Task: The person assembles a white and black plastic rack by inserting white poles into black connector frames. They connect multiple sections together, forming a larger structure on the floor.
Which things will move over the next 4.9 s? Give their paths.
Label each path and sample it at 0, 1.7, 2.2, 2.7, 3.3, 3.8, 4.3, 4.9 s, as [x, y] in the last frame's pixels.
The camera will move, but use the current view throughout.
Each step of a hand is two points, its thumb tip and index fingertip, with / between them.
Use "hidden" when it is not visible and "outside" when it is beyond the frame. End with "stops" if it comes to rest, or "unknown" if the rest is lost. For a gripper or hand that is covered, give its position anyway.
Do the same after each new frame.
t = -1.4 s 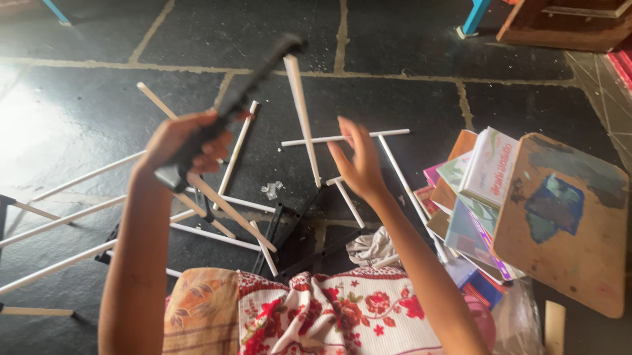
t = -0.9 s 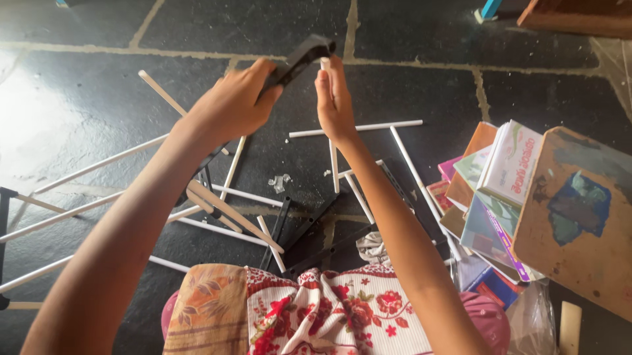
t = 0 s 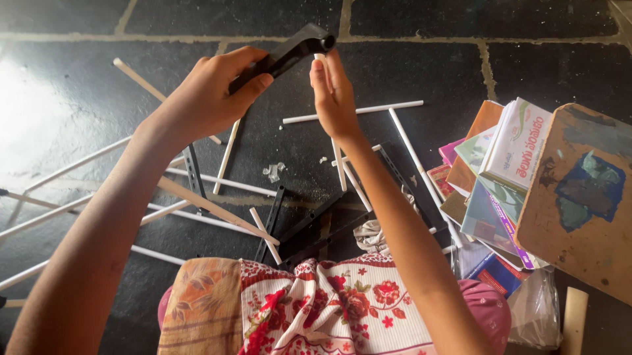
black plastic connector frame: [242, 94] hidden [158, 139] [217, 95] [221, 102] [219, 107] [206, 106] [222, 108]
white plastic pole: [355, 111] [360, 113] [398, 58] [374, 141] [349, 144] [326, 160] [334, 169] [346, 170]
white plastic pole: [331, 123] [308, 100] stops
white plastic pole: [217, 210] hidden [191, 223] [217, 202] [220, 208] [219, 205] [216, 206] [225, 207]
right hand: [311, 61]/[311, 32] [344, 123]/[341, 117] [399, 72]/[396, 67] [362, 148]/[364, 144] [337, 157]/[339, 150] [315, 174]/[317, 170] [322, 177]/[324, 175] [334, 179]/[337, 173]

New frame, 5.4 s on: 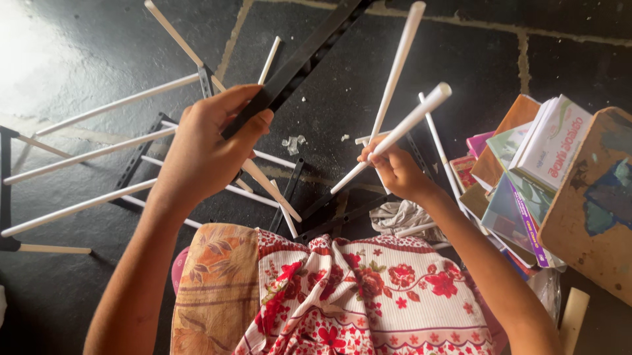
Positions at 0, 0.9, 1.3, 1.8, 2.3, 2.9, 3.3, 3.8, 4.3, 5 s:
black plastic connector frame: [282, 81] [283, 89] [275, 84] [272, 74] [267, 64] [266, 53] [298, 64] [297, 58] [294, 58] [290, 60]
white plastic pole: [389, 141] [403, 126] [341, 128] [325, 122] [311, 121] [307, 117] [325, 129] [317, 130] [314, 133] [318, 138]
white plastic pole: [269, 187] [269, 188] [264, 186] [262, 181] [259, 177] [256, 174] [265, 187] stops
left hand: [266, 120]/[267, 101] [272, 120]/[271, 102] [263, 118]/[262, 95] [246, 108]/[255, 85] [232, 102]/[243, 78] [240, 93]/[247, 73] [300, 73]/[299, 67] [300, 63]/[311, 39] [294, 66]/[304, 40] [290, 73]/[301, 36]
right hand: [371, 159]/[368, 155] [383, 142]/[382, 136] [335, 144]/[335, 140] [322, 139]/[326, 132] [310, 138]/[315, 132] [306, 135]/[310, 130] [312, 100]/[317, 66] [304, 76]/[295, 56] [294, 79]/[280, 70] [298, 74]/[280, 86]

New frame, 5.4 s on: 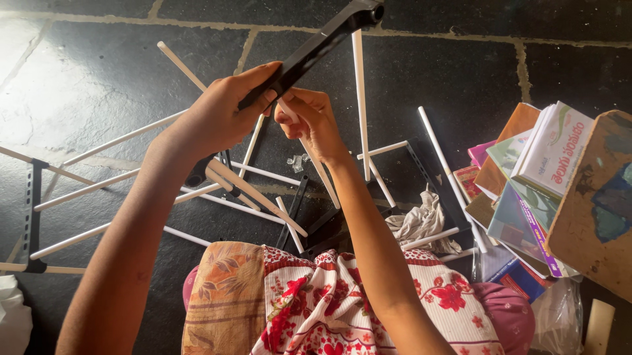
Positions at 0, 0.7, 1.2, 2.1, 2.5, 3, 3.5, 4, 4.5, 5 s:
black plastic connector frame: [276, 84] [278, 81] [276, 80] [290, 89] [294, 93] [309, 86] [320, 83] [324, 85] [314, 101] [250, 186]
white plastic pole: [310, 152] [309, 147] [306, 148] [311, 149] [311, 152] [320, 159] [326, 156] [334, 151] [323, 168] [350, 138]
white plastic pole: [361, 104] [361, 104] [361, 104] [361, 104] [361, 104] [361, 104] [404, 108] [407, 106] [384, 114] [359, 107]
white plastic pole: [258, 197] [256, 194] [255, 194] [264, 199] [266, 204] [267, 203] [280, 202] [287, 197] [274, 214] [340, 158]
black plastic connector frame: [333, 211] [333, 211] [333, 211] [333, 211] [333, 211] [333, 211] [333, 211] [333, 211] [333, 211] [440, 32]
left hand: [274, 97]/[283, 66] [274, 92]/[285, 61] [274, 91]/[282, 62] [282, 104]/[294, 57] [273, 114]/[293, 61] [351, 87]/[328, 9] [385, 47]/[391, 37] [401, 35]/[396, 42] [385, 69]/[380, 57] [280, 164]/[256, 142]
right hand: [287, 93]/[271, 107] [288, 94]/[269, 89] [280, 96]/[262, 99] [297, 88]/[277, 96] [303, 94]/[284, 99] [304, 121]/[295, 119] [378, 54]/[383, 23] [374, 56]/[375, 44] [357, 116]/[353, 134] [330, 96]/[340, 96]

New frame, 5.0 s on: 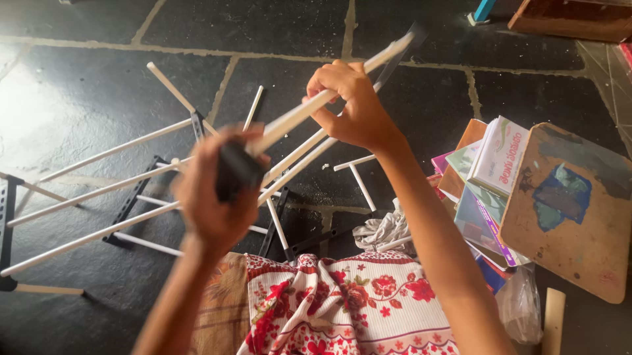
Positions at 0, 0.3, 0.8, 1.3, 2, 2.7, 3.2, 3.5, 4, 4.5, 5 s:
black plastic connector frame: [237, 177] [270, 207] [270, 233] [266, 238] [279, 238] [317, 196] [309, 185] stops
white plastic pole: [324, 136] [364, 133] [365, 138] [362, 143] [359, 146] [380, 108] [351, 111] [345, 116] [338, 116] [350, 116] [326, 122]
white plastic pole: [331, 96] [363, 107] [363, 123] [363, 128] [358, 133] [407, 132] [383, 150] [376, 152] [364, 162] [382, 158] [363, 160]
white plastic pole: [316, 153] [362, 143] [359, 152] [356, 153] [357, 121] [358, 92] [319, 99] [314, 105] [307, 107] [316, 105] [296, 112]
black plastic connector frame: [397, 57] [457, 54] [460, 50] [464, 53] [451, 46] [469, 16] [448, 50] [440, 55] [421, 66] [448, 62] [403, 76]
left hand: [265, 156]/[246, 136] [282, 199]/[271, 194] [285, 223]/[272, 221] [281, 228]/[268, 225] [275, 237]/[290, 240] [347, 230]/[341, 225] [338, 230]/[330, 208] [336, 227]/[332, 216] stops
right hand: [306, 103]/[315, 103] [315, 159]/[320, 148] [302, 201]/[318, 182] [295, 209]/[312, 192] [294, 224]/[308, 203] [437, 91]/[419, 101] [389, 118]/[380, 140] [376, 123]/[370, 145] [355, 136]/[353, 158] [378, 132]/[372, 154] [346, 138]/[349, 159]

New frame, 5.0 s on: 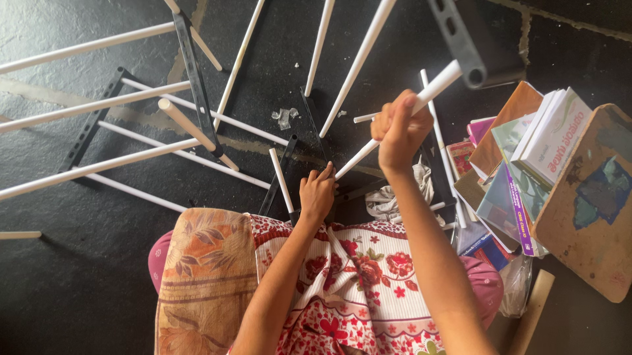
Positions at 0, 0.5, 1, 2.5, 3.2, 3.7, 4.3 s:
black plastic connector frame: [317, 135] [319, 138] [314, 138] [313, 137] [312, 141] [309, 144] [318, 149]
white plastic pole: [359, 59] [356, 58] [349, 54] [354, 52] [328, 62] [307, 80] [335, 68]
white plastic pole: [398, 122] [397, 121] [392, 124] [407, 113] [383, 128] [354, 152] [379, 138]
white plastic pole: [322, 35] [317, 32] [305, 28] [303, 27] [281, 35] [263, 33] [291, 23]
black plastic connector frame: [446, 15] [433, 12] [412, 4] outside [367, 13] [319, 31] [369, 2]
left hand: [334, 185]/[332, 170] [331, 178]/[331, 175] [335, 183]/[329, 176] [336, 179]/[335, 174] [338, 181]/[337, 176] [336, 183]/[341, 171] [321, 144]/[324, 129]
right hand: [411, 98]/[397, 124] [410, 98]/[399, 124] [410, 96]/[397, 124] [393, 103]/[391, 134] [369, 119]/[369, 147] [350, 135]/[346, 162] [366, 129]/[360, 156]

